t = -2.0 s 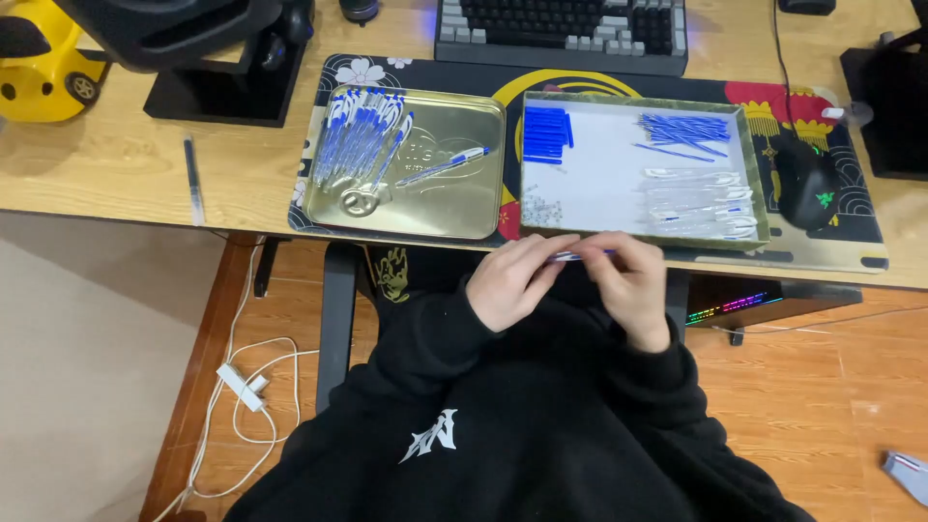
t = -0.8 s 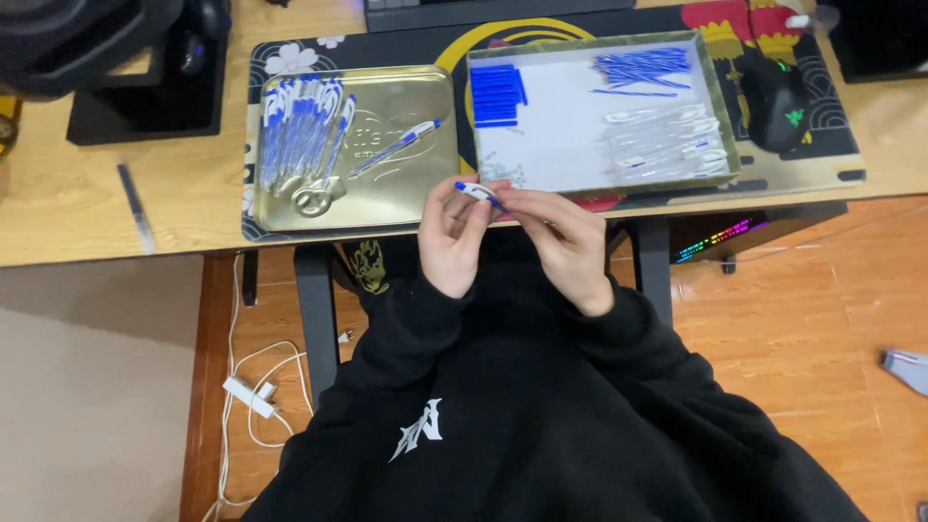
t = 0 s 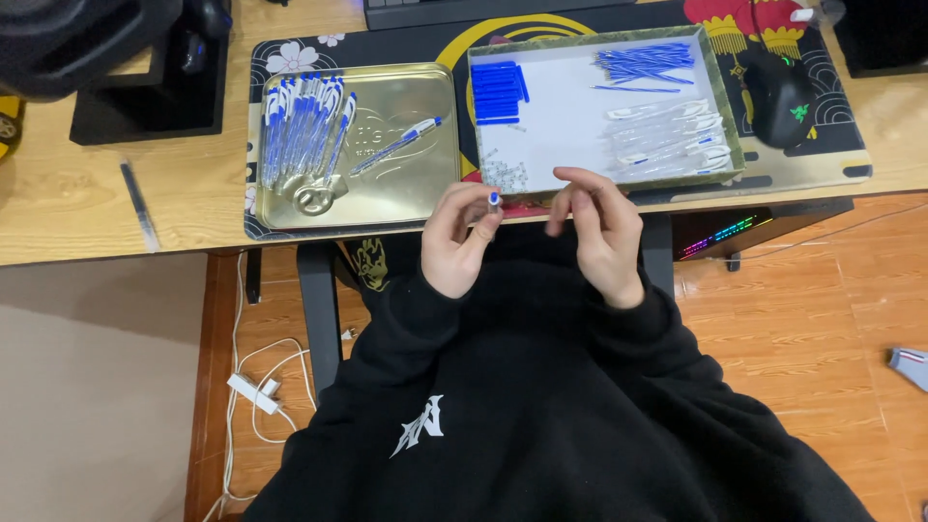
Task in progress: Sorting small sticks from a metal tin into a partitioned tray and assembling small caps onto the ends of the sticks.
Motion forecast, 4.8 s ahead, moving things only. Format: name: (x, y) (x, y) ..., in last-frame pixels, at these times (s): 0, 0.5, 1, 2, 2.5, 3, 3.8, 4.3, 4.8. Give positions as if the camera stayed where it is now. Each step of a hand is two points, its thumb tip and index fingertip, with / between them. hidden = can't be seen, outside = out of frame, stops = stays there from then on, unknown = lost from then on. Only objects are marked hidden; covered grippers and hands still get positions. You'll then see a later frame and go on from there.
clear pen with white clip: (493, 203) (511, 221) (474, 202) (485, 198) (490, 118) (581, 56) (503, 101) (471, 132) (560, 117)
short blue plastic tube: hidden hidden (570, 144) (506, 71) hidden hidden hidden hidden hidden
thin blue ink refill: hidden hidden hidden hidden hidden (502, 149) (393, 123) (456, 149) (641, 53)
left hand: (496, 210)/(494, 188) (522, 222)/(525, 200) (467, 197)/(482, 169) (442, 187)/(440, 171) (480, 185)/(485, 170) (492, 195)/(496, 177) (411, 170)/(413, 154) (474, 189)/(478, 177) (451, 175)/(452, 147)
right hand: (580, 191)/(557, 174) (529, 210)/(528, 206) (585, 152)/(593, 144) (499, 71)/(502, 64) (483, 144)/(485, 142) (606, 15)/outside (498, 136)/(512, 148) (463, 171)/(465, 170) (656, 69)/(655, 33)

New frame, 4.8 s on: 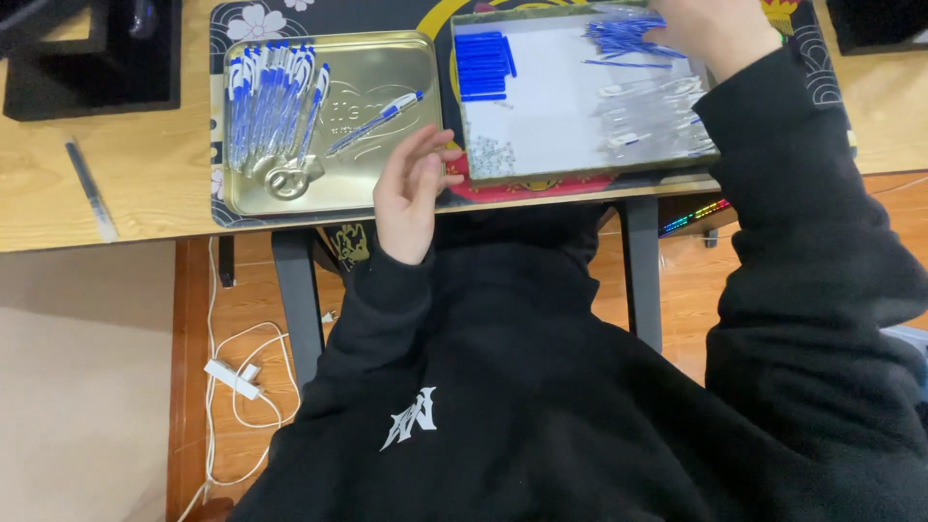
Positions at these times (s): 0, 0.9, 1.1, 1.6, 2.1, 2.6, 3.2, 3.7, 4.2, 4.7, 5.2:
clear pen with white clip: (551, 95) (667, 75) hidden hidden hidden hidden hidden hidden hidden hidden hidden
clear pen with white clip: (376, 122) (392, 114) (386, 119) (470, 193) (486, 196) (486, 195) (490, 199) (487, 205) stops
thin metal pin tool: hidden hidden hidden (543, 194) (542, 202) (580, 189) (788, 39) (773, 36) stops
left hand: (436, 158)/(436, 128) (394, 130)/(386, 109) (373, 135)/(382, 112) (481, 194)/(482, 170) (479, 192)/(479, 166) (483, 194)/(478, 159) (485, 194)/(489, 164) (488, 199)/(489, 166) (493, 202)/(495, 169) stops
right hand: (648, 43)/(648, 4) (658, 71)/(658, 66) (659, 41)/(658, 43) (556, 187)/(531, 190) (536, 194)/(511, 191) (564, 181)/(538, 196) (788, 44)/(784, 68) (771, 39)/(766, 77) (767, 40)/(755, 77) stops

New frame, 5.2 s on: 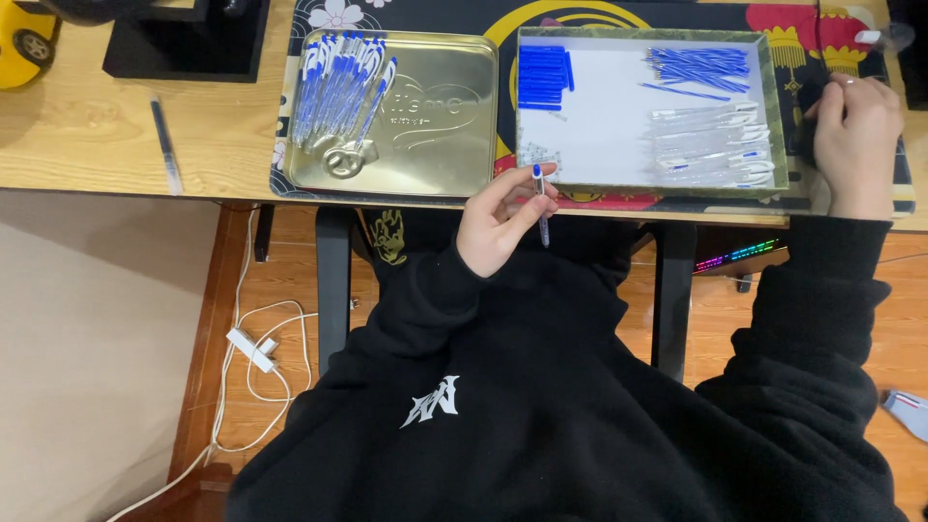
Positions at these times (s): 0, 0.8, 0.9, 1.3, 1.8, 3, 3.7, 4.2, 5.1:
clear pen with white clip: (541, 204) (542, 204) (541, 206) (545, 207) (548, 210) (521, 180) (513, 177) (528, 198) (544, 212)
thin metal pin tool: (845, 83) (847, 84) hidden hidden hidden hidden hidden (593, 203) hidden
left hand: (546, 200)/(552, 169) (544, 198)/(553, 166) (541, 194)/(543, 151) (546, 201)/(551, 166) (547, 202)/(556, 172) (511, 182)/(511, 157) (509, 179)/(506, 154) (534, 195)/(527, 174) (562, 215)/(566, 195)
right hand: (838, 87)/(816, 118) (838, 89)/(815, 118) (839, 89)/(814, 119) (839, 88)/(815, 122) (840, 88)/(814, 116) (559, 191)/(547, 187) (547, 193)/(540, 187) (594, 194)/(570, 185) (575, 202)/(578, 201)

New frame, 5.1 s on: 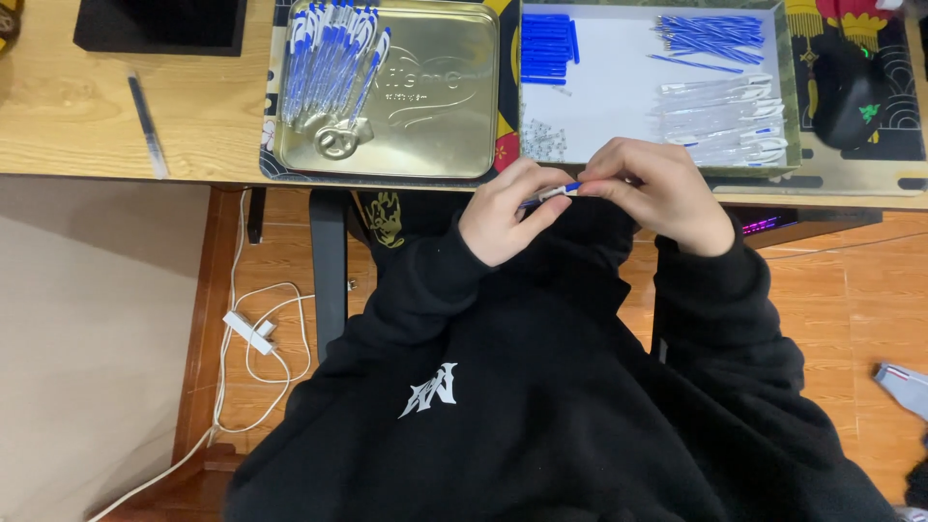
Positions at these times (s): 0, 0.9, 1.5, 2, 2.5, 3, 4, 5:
clear pen with white clip: (548, 194) (509, 199) (519, 210) (531, 233) (604, 183) (570, 100) hidden (548, 85)
short blue plastic tube: (571, 187) (600, 51) hidden hidden hidden hidden hidden hidden
thin blue ink refill: hidden hidden hidden hidden hidden hidden (530, 112) (506, 89)
left hand: (567, 198)/(572, 177) (548, 185)/(551, 189) (559, 206)/(569, 202) (544, 196)/(555, 190) (522, 173)/(535, 159) (543, 172)/(547, 157) (521, 157)/(526, 143) (529, 155)/(532, 144)
right hand: (581, 184)/(584, 183) (609, 45)/(618, 42) (531, 65)/(525, 62) (876, 14)/(860, 41) (568, 212)/(571, 180) (551, 133)/(548, 117) (611, 39)/(614, 41) (524, 128)/(528, 127)

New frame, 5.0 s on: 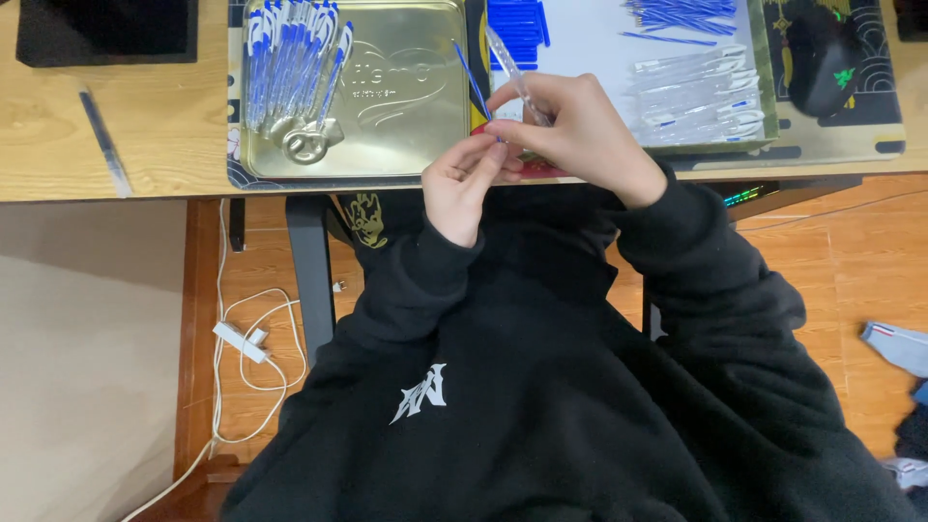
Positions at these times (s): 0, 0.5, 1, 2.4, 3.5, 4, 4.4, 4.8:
clear pen with white clip: (515, 75) (643, 68) (742, 62) hidden hidden hidden hidden hidden
clear pen with white clip: (335, 68) (335, 68) (335, 68) (339, 55) (353, 62) (494, 137) (517, 155) (503, 179)
left hand: (502, 148)/(505, 136) (491, 145)/(501, 125) (487, 141)/(498, 128) (352, 98)/(340, 80) (346, 96)/(352, 73) (490, 159)/(504, 131) (512, 176)/(525, 152) (515, 180)/(519, 157)

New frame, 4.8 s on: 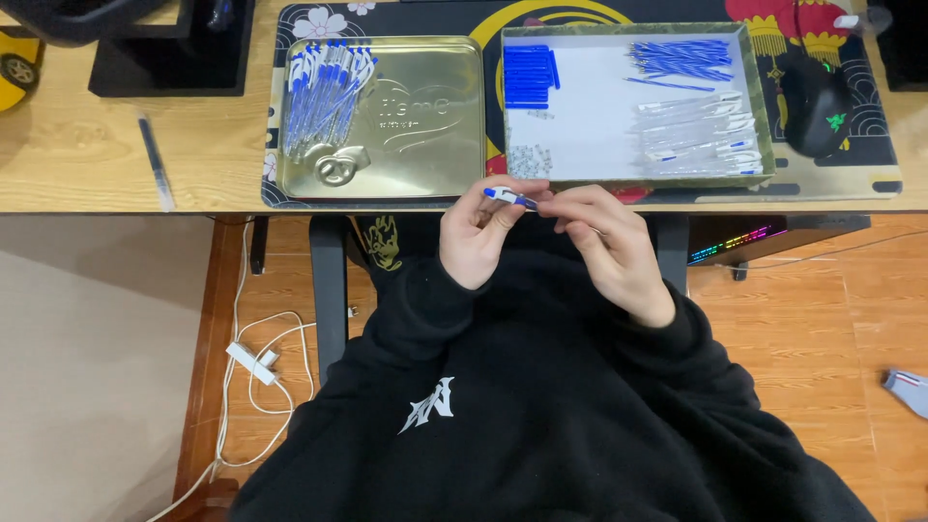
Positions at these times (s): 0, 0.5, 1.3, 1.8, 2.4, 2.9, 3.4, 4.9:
clear pen with white clip: (515, 199) (524, 200) (527, 202) (533, 221) hidden hidden hidden (560, 192)
short blue plastic tube: hidden hidden hidden (561, 220) (603, 123) (556, 71) hidden hidden
left hand: (525, 201)/(529, 181) (529, 209)/(530, 174) (534, 203)/(538, 180) (552, 220)/(566, 209) (527, 202)/(545, 217) (543, 217)/(557, 228) (528, 211)/(545, 222) (482, 201)/(500, 187)
right hand: (573, 218)/(541, 203) (579, 215)/(547, 204) (586, 204)/(553, 205) (559, 212)/(549, 212) (611, 124)/(610, 116) (553, 66)/(554, 60) unknown

